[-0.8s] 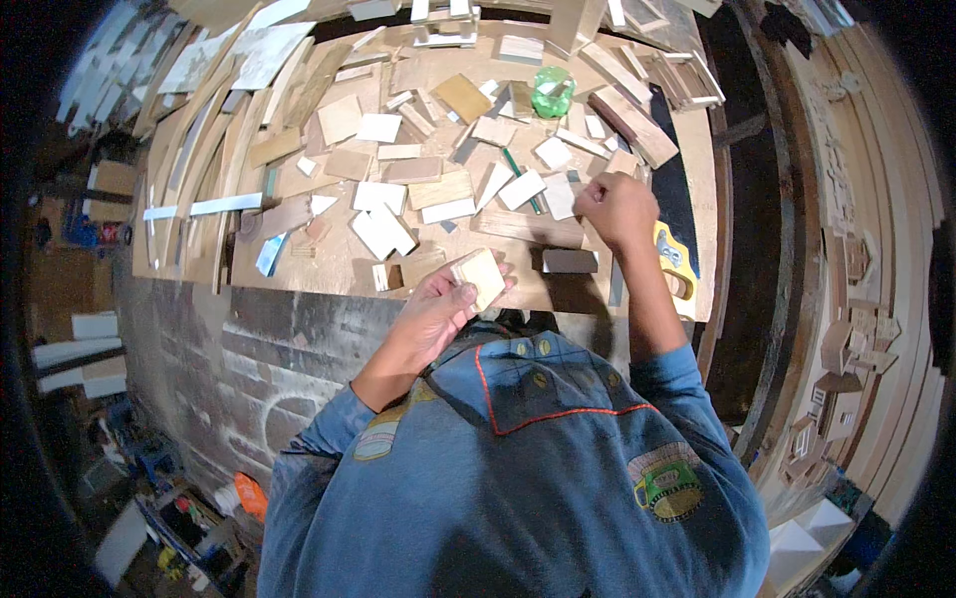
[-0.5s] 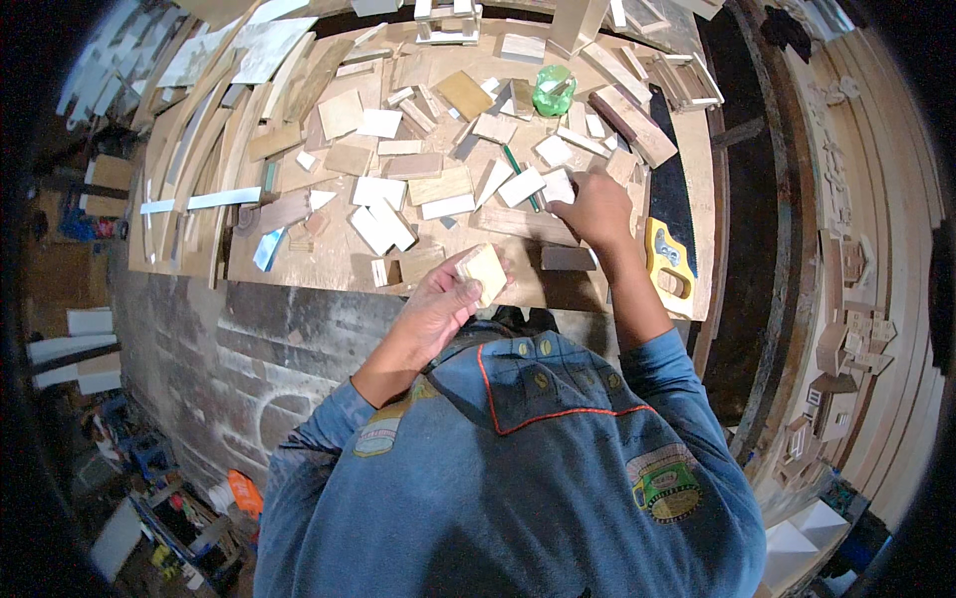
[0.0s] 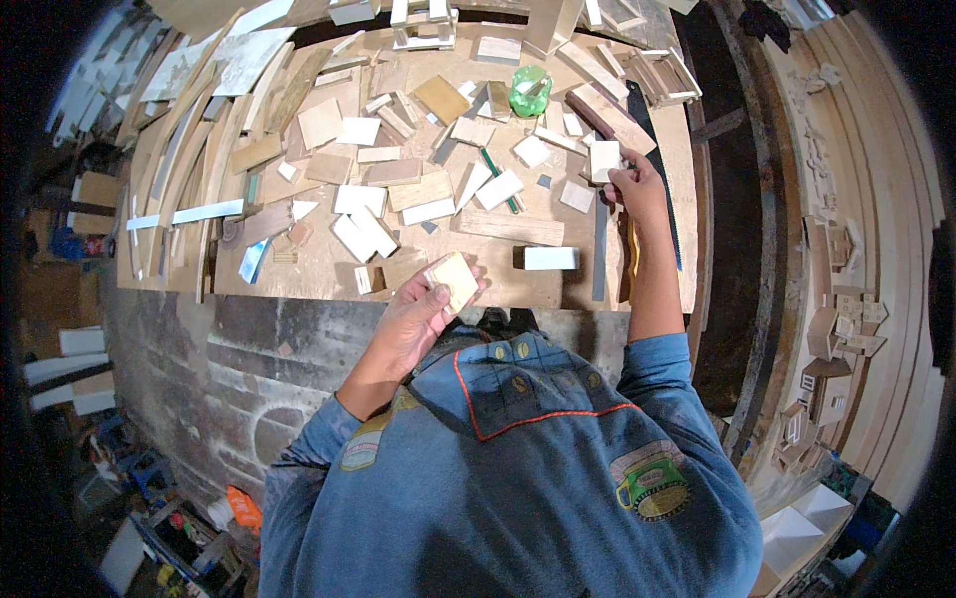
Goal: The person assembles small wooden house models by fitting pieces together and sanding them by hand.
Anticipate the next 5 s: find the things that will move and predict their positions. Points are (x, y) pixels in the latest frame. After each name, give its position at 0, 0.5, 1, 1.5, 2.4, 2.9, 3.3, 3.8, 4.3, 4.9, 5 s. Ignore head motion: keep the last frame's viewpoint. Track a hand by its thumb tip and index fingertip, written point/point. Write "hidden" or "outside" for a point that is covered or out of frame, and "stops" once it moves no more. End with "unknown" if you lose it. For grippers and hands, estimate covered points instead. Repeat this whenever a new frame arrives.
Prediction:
stack of pale yellow wooden panels: (453, 281) (452, 284) (452, 288) (453, 293) (450, 286) (449, 290) (452, 286) (448, 293) (464, 318) (476, 315) (462, 309)
light brown wooden panel: (474, 132) (474, 132) (474, 132) (462, 130) (614, 169) (610, 161) (557, 187) (459, 283) (471, 310) (482, 318) (507, 285)
left hand: (445, 285)/(464, 259) (445, 288)/(464, 263) (446, 290)/(463, 268) (447, 303)/(464, 270) (446, 290)/(462, 265) (445, 291)/(464, 268) (434, 287)/(462, 270) (436, 288)/(471, 271) (479, 338)/(479, 274) (487, 354)/(484, 280) (471, 346)/(470, 282)
right hand: (608, 171)/(614, 156) (599, 192)/(612, 133) (544, 174)/(541, 140) (475, 146)/(479, 124) (616, 171)/(615, 163) (604, 190)/(622, 146) (560, 225)/(561, 173) (482, 314)/(455, 250) (489, 335)/(462, 274) (497, 333)/(481, 284) (518, 296)/(515, 244)

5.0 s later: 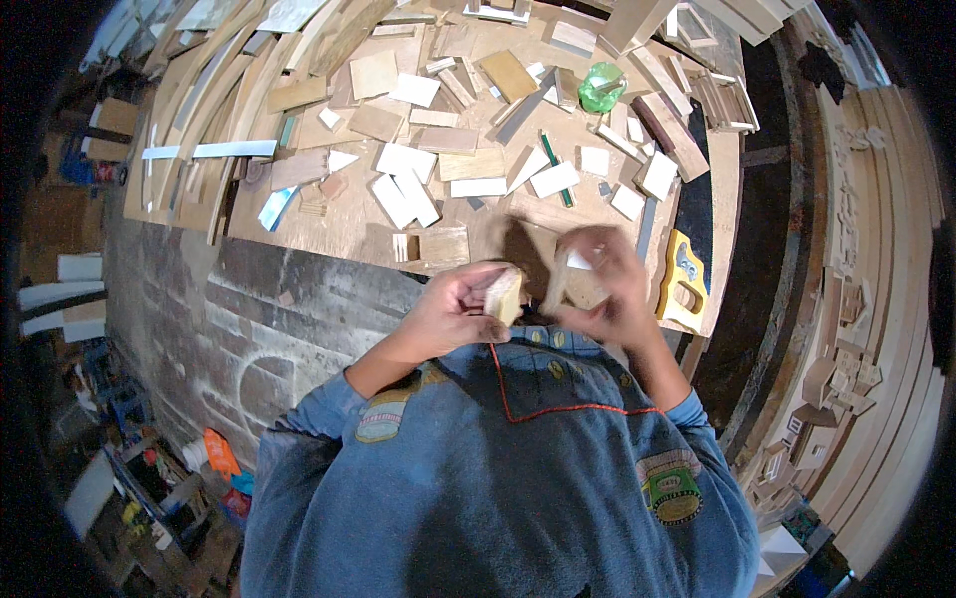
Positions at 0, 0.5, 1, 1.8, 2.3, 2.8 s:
stack of pale yellow wooden panels: (503, 296) (409, 302) (425, 287) (462, 249) (433, 244) (427, 244)
light brown wooden panel: (557, 281) (610, 194) (612, 178) stops
left hand: (507, 336)/(514, 269) (370, 279)/(430, 282) (434, 320)/(420, 250) (398, 279)/(384, 243) (408, 267)/(397, 238) (411, 263)/(402, 234)
right hand: (562, 293)/(571, 241) (601, 210)/(630, 179) (478, 306)/(470, 245) (468, 281)/(471, 224) (444, 269)/(435, 219) (439, 272)/(428, 217)

